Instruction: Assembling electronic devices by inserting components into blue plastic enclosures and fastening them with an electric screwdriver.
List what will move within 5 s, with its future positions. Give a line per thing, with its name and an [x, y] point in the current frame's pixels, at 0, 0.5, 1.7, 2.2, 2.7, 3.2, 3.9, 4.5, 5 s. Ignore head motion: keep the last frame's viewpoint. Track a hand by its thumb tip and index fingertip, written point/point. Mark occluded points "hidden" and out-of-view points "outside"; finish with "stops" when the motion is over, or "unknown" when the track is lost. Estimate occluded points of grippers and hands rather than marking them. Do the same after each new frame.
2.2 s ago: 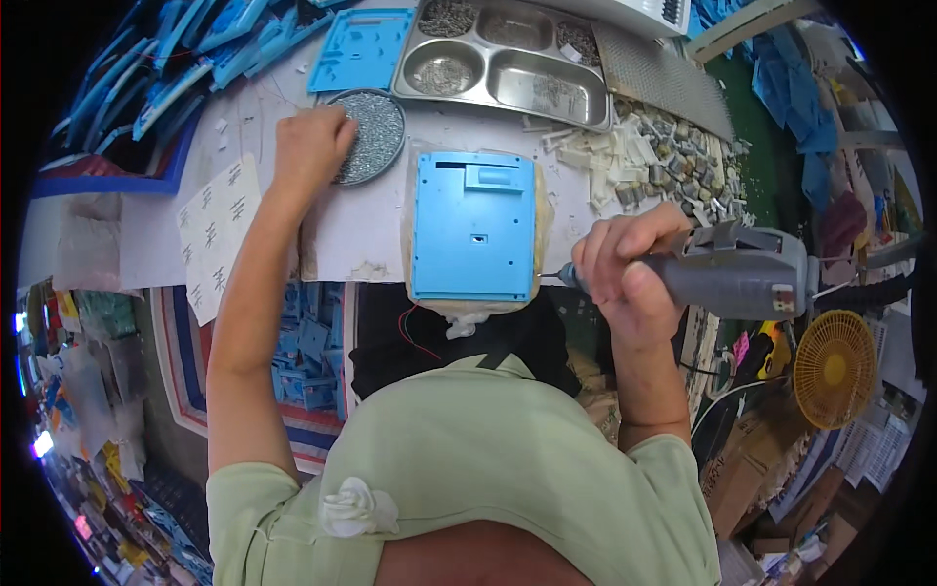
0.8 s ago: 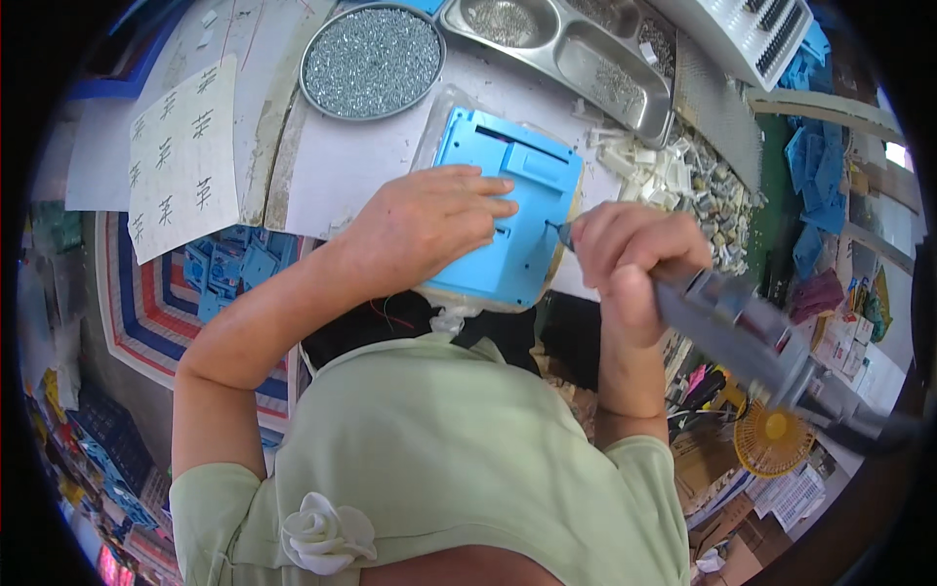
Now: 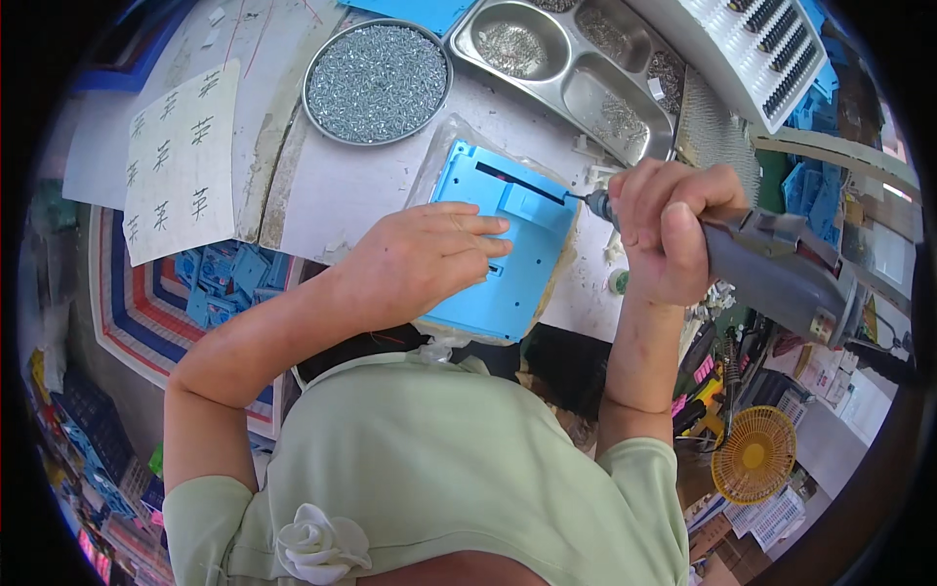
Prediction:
grey electric screwdriver: [747, 261] [771, 249] [647, 132] [649, 171] [706, 295] [652, 353] [539, 352] [582, 430] [571, 465]
left hand: [470, 278]/[475, 271] [475, 275]/[477, 268] [473, 293]/[458, 283] [463, 284]/[461, 277] [449, 253]/[449, 234] [437, 262]/[434, 241] [386, 121]/[378, 109] [419, 286]/[400, 285] [423, 294]/[400, 295]
right hand: [671, 209]/[674, 212] [721, 233]/[710, 205] [535, 94]/[540, 99] [488, 139]/[526, 150] [671, 307]/[649, 232] [601, 360]/[580, 276] [389, 307]/[410, 295] [531, 483]/[535, 335] [534, 466]/[520, 378]

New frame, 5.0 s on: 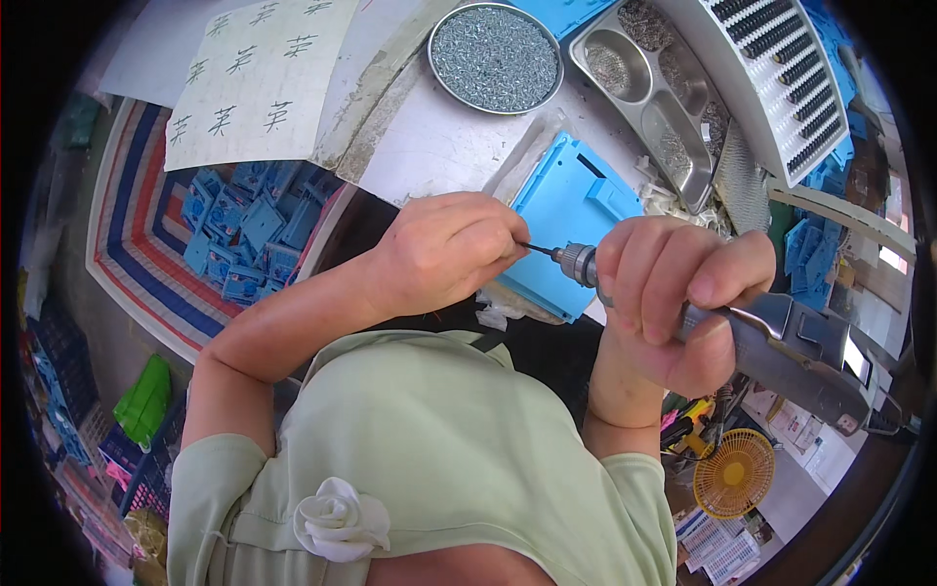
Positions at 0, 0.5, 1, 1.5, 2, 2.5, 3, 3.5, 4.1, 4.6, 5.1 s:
grey electric screwdriver: [747, 334] [714, 286] [730, 304] [713, 325] [639, 372] [756, 338] [740, 362] [790, 385] [793, 294] [792, 276] [785, 257]
closed blue plastic enclosure: [565, 227] [565, 227] [565, 227] [565, 227] [565, 227] [565, 228] [562, 230] [528, 201] hidden hidden hidden
left hand: [513, 254]/[504, 247] [459, 194]/[441, 195] [486, 236]/[494, 225] [489, 252]/[497, 243] [430, 202]/[470, 133] [567, 252]/[599, 242] [561, 249]/[590, 237] [456, 185]/[467, 140] [197, 73]/[180, 60] unknown
right hand: [723, 340]/[709, 282] [595, 245]/[611, 224] [635, 302]/[633, 244] [627, 339]/[630, 280] [493, 320]/[525, 309] [747, 302]/[753, 291] [701, 306]/[706, 300] [810, 392]/[813, 373] [800, 282]/[795, 259] [786, 262]/[793, 237] [782, 261]/[798, 243]

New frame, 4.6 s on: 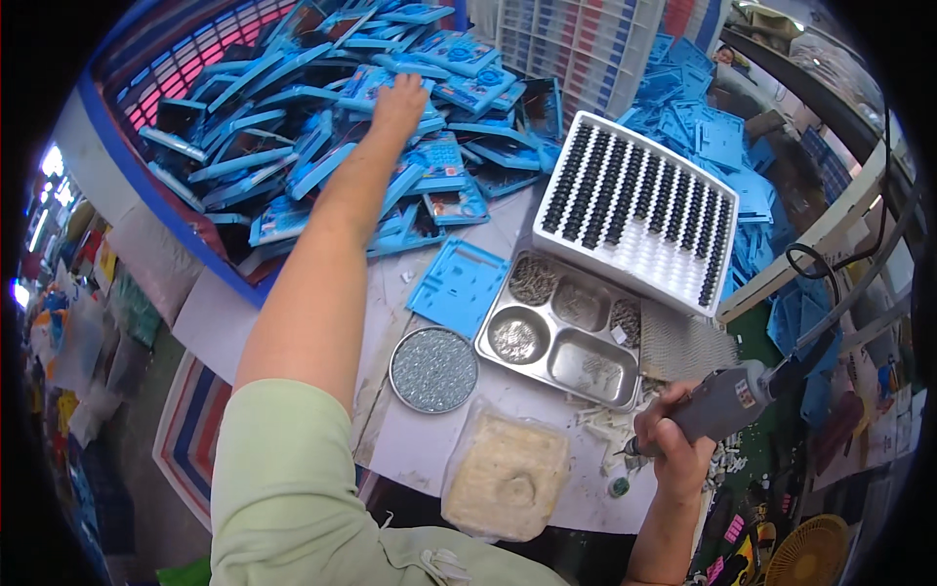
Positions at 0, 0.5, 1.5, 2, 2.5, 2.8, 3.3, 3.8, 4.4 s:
grey electric screwdriver: [714, 409] [720, 393] [701, 298] stops
open blue enclosure with circuit board: [403, 88] [353, 47] [510, 469] stops
left hand: [415, 105]/[418, 97] [321, 26]/[315, 27] [480, 525]/[489, 517] [473, 527]/[475, 527] [492, 538]/[498, 533] [510, 522]/[518, 513] [478, 536]/[491, 529] [431, 550]/[435, 543] [457, 544]/[447, 536]
right hand: [660, 423]/[674, 392] [679, 415]/[700, 382] [543, 465]/[565, 477] [544, 518]/[580, 448] [534, 528]/[540, 497] [538, 521]/[550, 494] [503, 535]/[509, 512] [456, 522]/[466, 513] [461, 519]/[468, 515]

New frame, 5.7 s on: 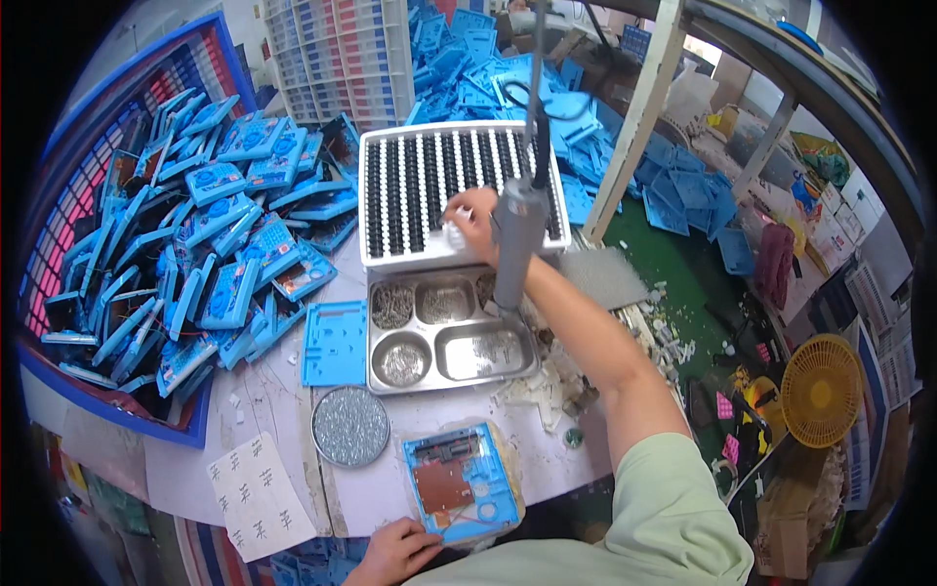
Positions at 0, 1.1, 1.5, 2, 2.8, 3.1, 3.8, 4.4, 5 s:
small round black speaker: [451, 217] hidden hidden hidden [483, 509] stops
small white plastic part: hidden hidden hidden hidden hidden hidden [586, 405] [555, 417] hidden
left hand: [438, 550]/[439, 540] [435, 544]/[434, 533] [436, 547]/[435, 534] [435, 546]/[434, 534] [436, 547]/[437, 534] [435, 548]/[435, 535] [471, 348]/[467, 339] [465, 344]/[462, 335] [463, 353]/[459, 348]
right hand: [452, 213]/[453, 212] [508, 496]/[500, 486] [511, 492]/[504, 482] [517, 477]/[511, 469] [500, 512]/[493, 505] [508, 505]/[503, 495] [590, 416]/[594, 401] [567, 430]/[565, 409] [479, 334]/[490, 352]

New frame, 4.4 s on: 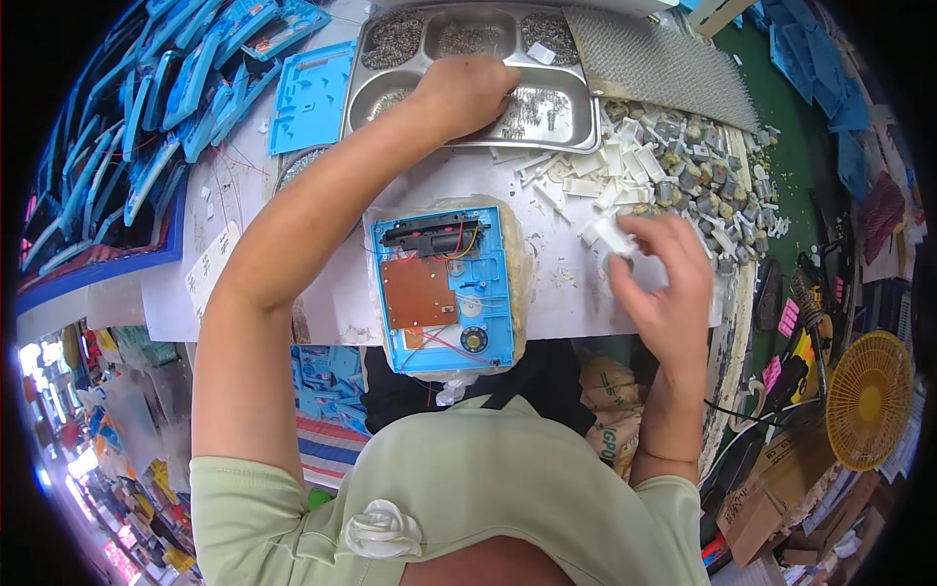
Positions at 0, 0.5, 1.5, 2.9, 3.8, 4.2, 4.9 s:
small tangled metal springs: hidden [497, 83] [476, 76] [482, 91] [463, 66] [477, 97] [467, 91]
left hand: [500, 98]/[498, 85] [487, 101]/[483, 95] [466, 70]/[457, 99] [483, 107]/[486, 110] [451, 70]/[466, 60] [471, 105]/[475, 93] [455, 92]/[462, 87]
right hand: [618, 259]/[625, 227] [517, 77]/[531, 109] [484, 78]/[499, 89] [477, 69]/[497, 114] [472, 73]/[474, 96] [480, 86]/[492, 120] [479, 91]/[490, 110]

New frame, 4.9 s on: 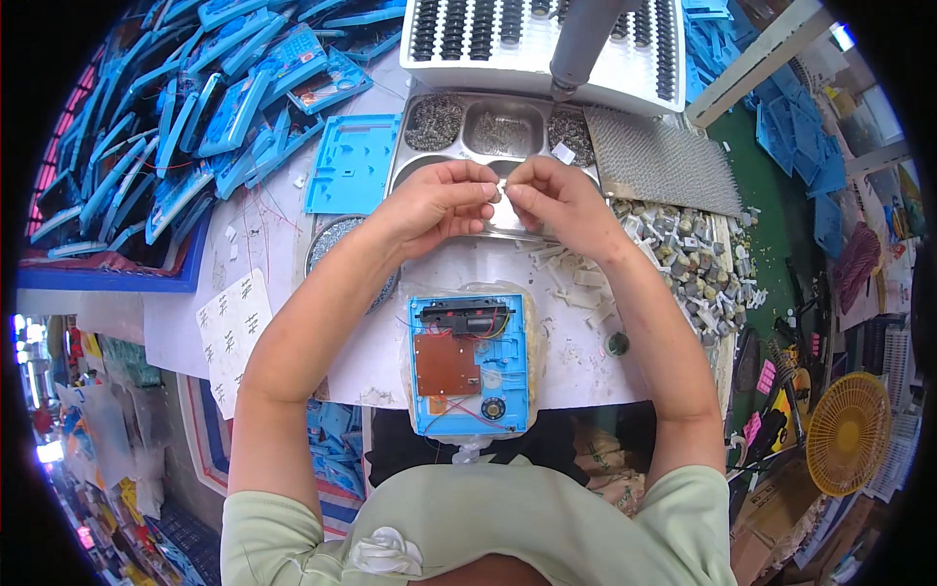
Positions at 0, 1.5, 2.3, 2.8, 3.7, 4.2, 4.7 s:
small tangled metal springs: [501, 188] [499, 181] [512, 172] [529, 180] [549, 190] [562, 195] [552, 201]
left hand: [492, 187]/[495, 182] [488, 173]/[497, 180] [497, 153]/[458, 202] [498, 170]/[467, 210] [523, 203]/[525, 198] [557, 209]/[562, 188] [546, 210]/[544, 201]
right hand: [512, 189]/[519, 206] [513, 199]/[513, 190] [538, 197]/[536, 188] [521, 212]/[523, 208] [563, 212]/[564, 208] [570, 211]/[571, 204] [553, 206]/[561, 212]

